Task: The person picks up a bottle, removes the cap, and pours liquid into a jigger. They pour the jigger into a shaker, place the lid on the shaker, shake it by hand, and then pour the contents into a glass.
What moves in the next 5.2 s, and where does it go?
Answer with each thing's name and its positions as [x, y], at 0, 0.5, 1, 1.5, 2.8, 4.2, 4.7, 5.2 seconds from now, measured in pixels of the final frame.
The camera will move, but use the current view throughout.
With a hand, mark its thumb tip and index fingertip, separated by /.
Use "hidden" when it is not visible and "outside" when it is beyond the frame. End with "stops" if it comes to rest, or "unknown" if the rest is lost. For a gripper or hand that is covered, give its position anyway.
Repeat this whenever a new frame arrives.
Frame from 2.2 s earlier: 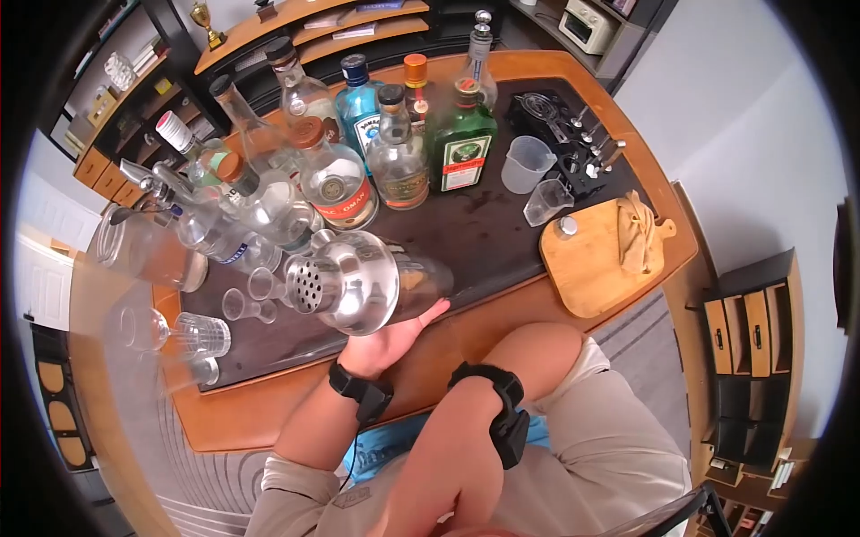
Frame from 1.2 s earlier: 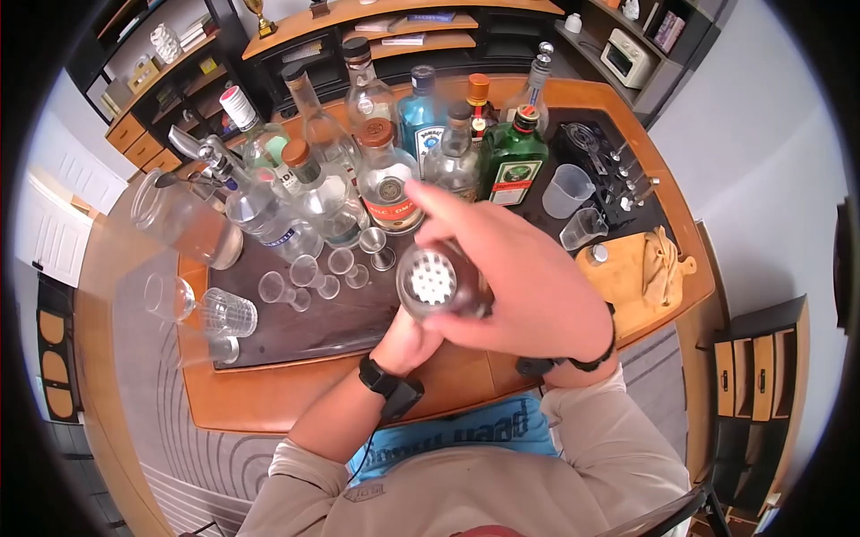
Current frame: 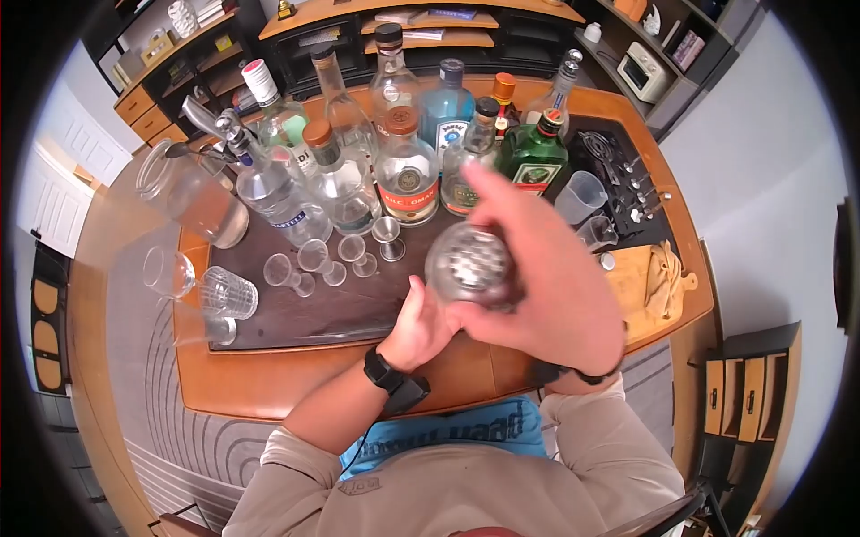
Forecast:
stainless steel cocktail shaker: [472, 267] [486, 232] [498, 267] [474, 247] [476, 261] [478, 258] [498, 247] [480, 264]
right hand: [463, 290]/[476, 150] [484, 239]/[513, 123] [478, 280]/[498, 148] [466, 276]/[475, 151] [468, 279]/[483, 146] [479, 272]/[477, 155] [494, 262]/[512, 138] [471, 282]/[483, 150]

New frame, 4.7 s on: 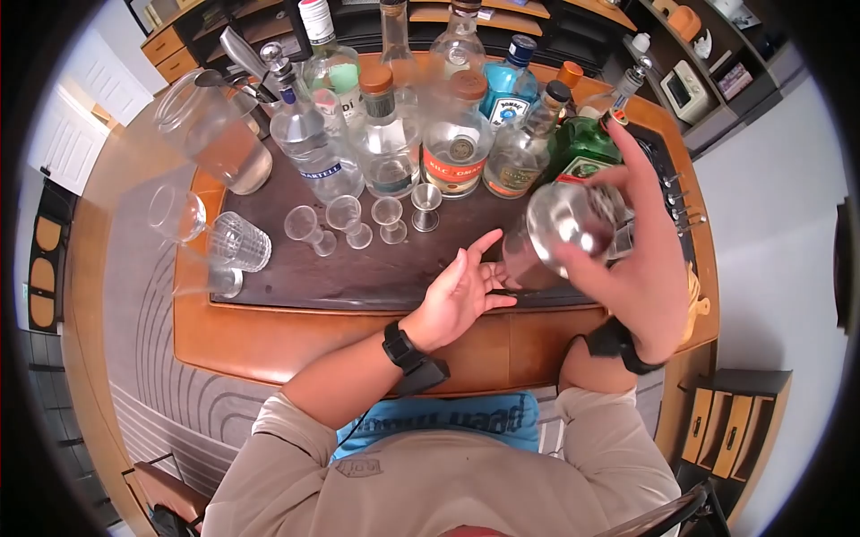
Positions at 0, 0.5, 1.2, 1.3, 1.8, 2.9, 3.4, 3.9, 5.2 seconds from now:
stainless steel cocktail shaker: [554, 236] [533, 251] [534, 258] [534, 233] [556, 238] [557, 247] [529, 255] [551, 230] [518, 262]
right hand: [558, 252]/[600, 128] [533, 269]/[576, 133] [538, 281]/[571, 142] [542, 252]/[583, 123] [556, 263]/[599, 136] [557, 275]/[592, 143] [538, 285]/[565, 146] [555, 256]/[590, 135] [534, 291]/[543, 163]

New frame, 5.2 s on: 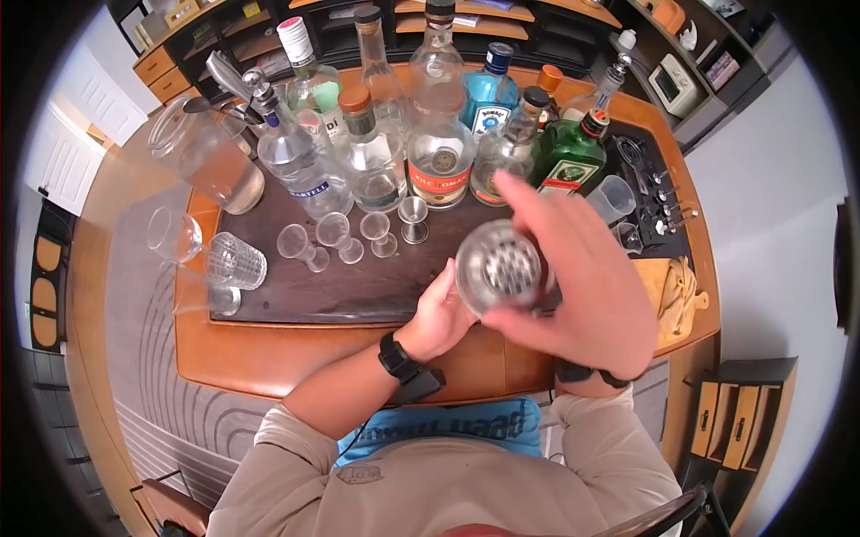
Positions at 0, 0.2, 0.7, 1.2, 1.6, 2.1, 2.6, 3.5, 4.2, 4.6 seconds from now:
stainless steel cocktail shaker: [501, 270] [536, 258] [509, 263] [529, 233] [535, 241] [512, 273] [523, 237] [506, 279] [500, 288] [500, 269]
right hand: [515, 299]/[511, 173] [537, 285]/[548, 161] [519, 286]/[527, 160] [528, 261]/[563, 137] [532, 263]/[571, 139] [521, 305]/[523, 165] [514, 279]/[545, 140] [512, 309]/[517, 170] [507, 325]/[494, 197] [506, 303]/[508, 170]

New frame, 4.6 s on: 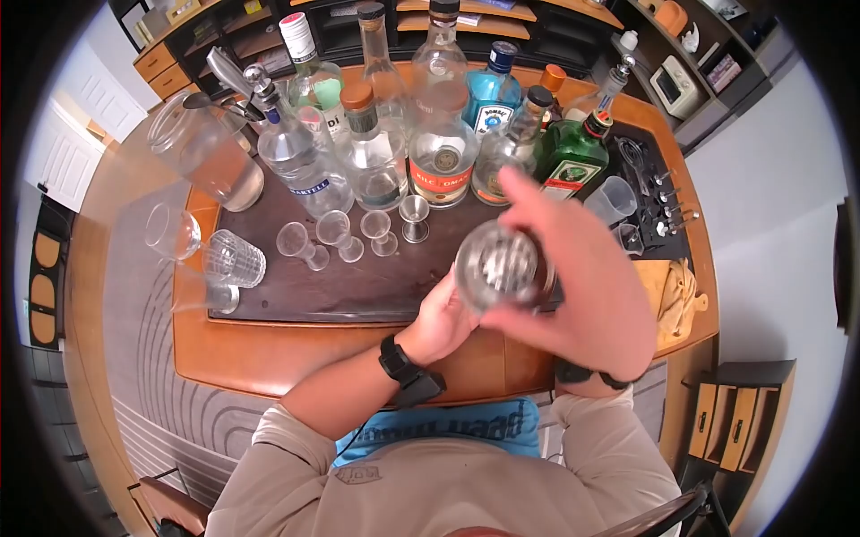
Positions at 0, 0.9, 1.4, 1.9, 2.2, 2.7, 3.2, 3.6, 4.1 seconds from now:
stainless steel cocktail shaker: [503, 270] [535, 272] [497, 268] [520, 248] [516, 252] [512, 259] [496, 259] [513, 256] [508, 251]
left hand: [453, 259]/[502, 248] [454, 256]/[503, 247] [454, 259]/[505, 248] [460, 268]/[497, 247] [471, 277]/[498, 250] [476, 289]/[503, 252] unknown
right hand: [509, 304]/[513, 170] [528, 295]/[550, 161] [504, 305]/[518, 162] [521, 286]/[546, 146] [518, 287]/[548, 143] [509, 287]/[541, 145] [508, 282]/[546, 141] [509, 283]/[545, 143] [503, 269]/[535, 134]

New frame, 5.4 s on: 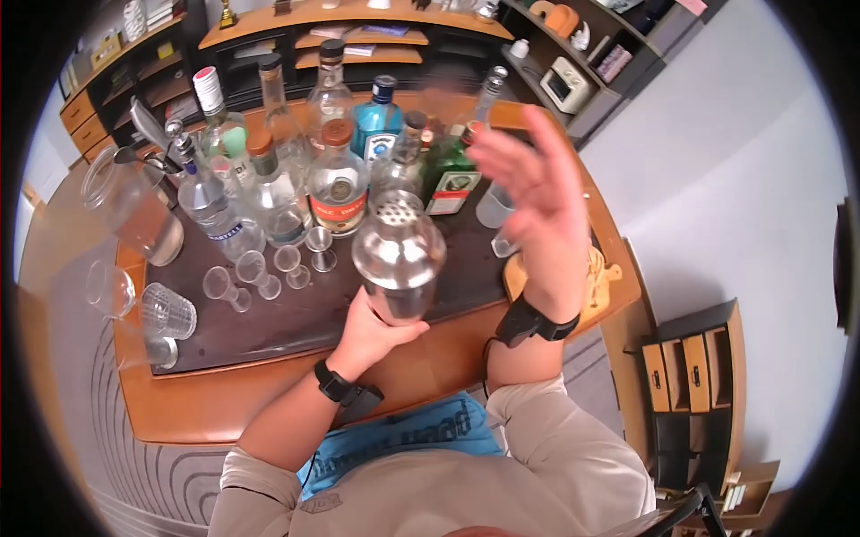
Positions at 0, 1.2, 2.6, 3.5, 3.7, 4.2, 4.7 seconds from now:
stainless steel cocktail shaker: [399, 262] [430, 267] [413, 235] [418, 238] [436, 271] [432, 287] [434, 286]
small steel shaker cap: hidden [542, 258] [425, 178] [440, 189] [454, 276] [447, 315] [438, 311]
left hand: [426, 327]/[403, 275] [435, 335]/[420, 287] [344, 265]/[380, 252] [343, 263]/[378, 250] [348, 263]/[384, 251] [343, 262]/[384, 251] [348, 266]/[392, 254]
right hand: [494, 212]/[529, 113] [534, 265]/[553, 230] [440, 203]/[447, 179] [441, 210]/[451, 185] [447, 273]/[464, 251] [431, 306]/[453, 286] [414, 305]/[438, 284]

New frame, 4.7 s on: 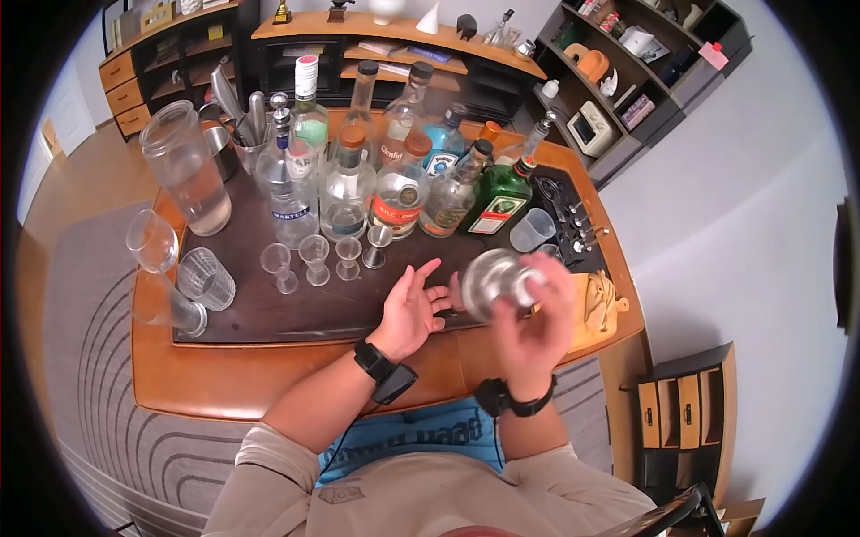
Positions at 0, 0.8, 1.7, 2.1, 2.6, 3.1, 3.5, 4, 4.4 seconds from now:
stainless steel cocktail shaker: [490, 286] [459, 234] [445, 233] [512, 299] [489, 258] [437, 242] [469, 318] [501, 268] [434, 274]
small steel shaker cap: [528, 286] [473, 179] [443, 174] [557, 309] [522, 222] [443, 207] [495, 344] [543, 244] [448, 282]
right hand: [486, 293]/[516, 273] [447, 220]/[478, 170] [432, 212]/[445, 162] [500, 319]/[556, 291] [487, 262]/[520, 218] [442, 252]/[457, 203] [457, 345]/[485, 324] [496, 279]/[544, 238] [423, 296]/[439, 253]

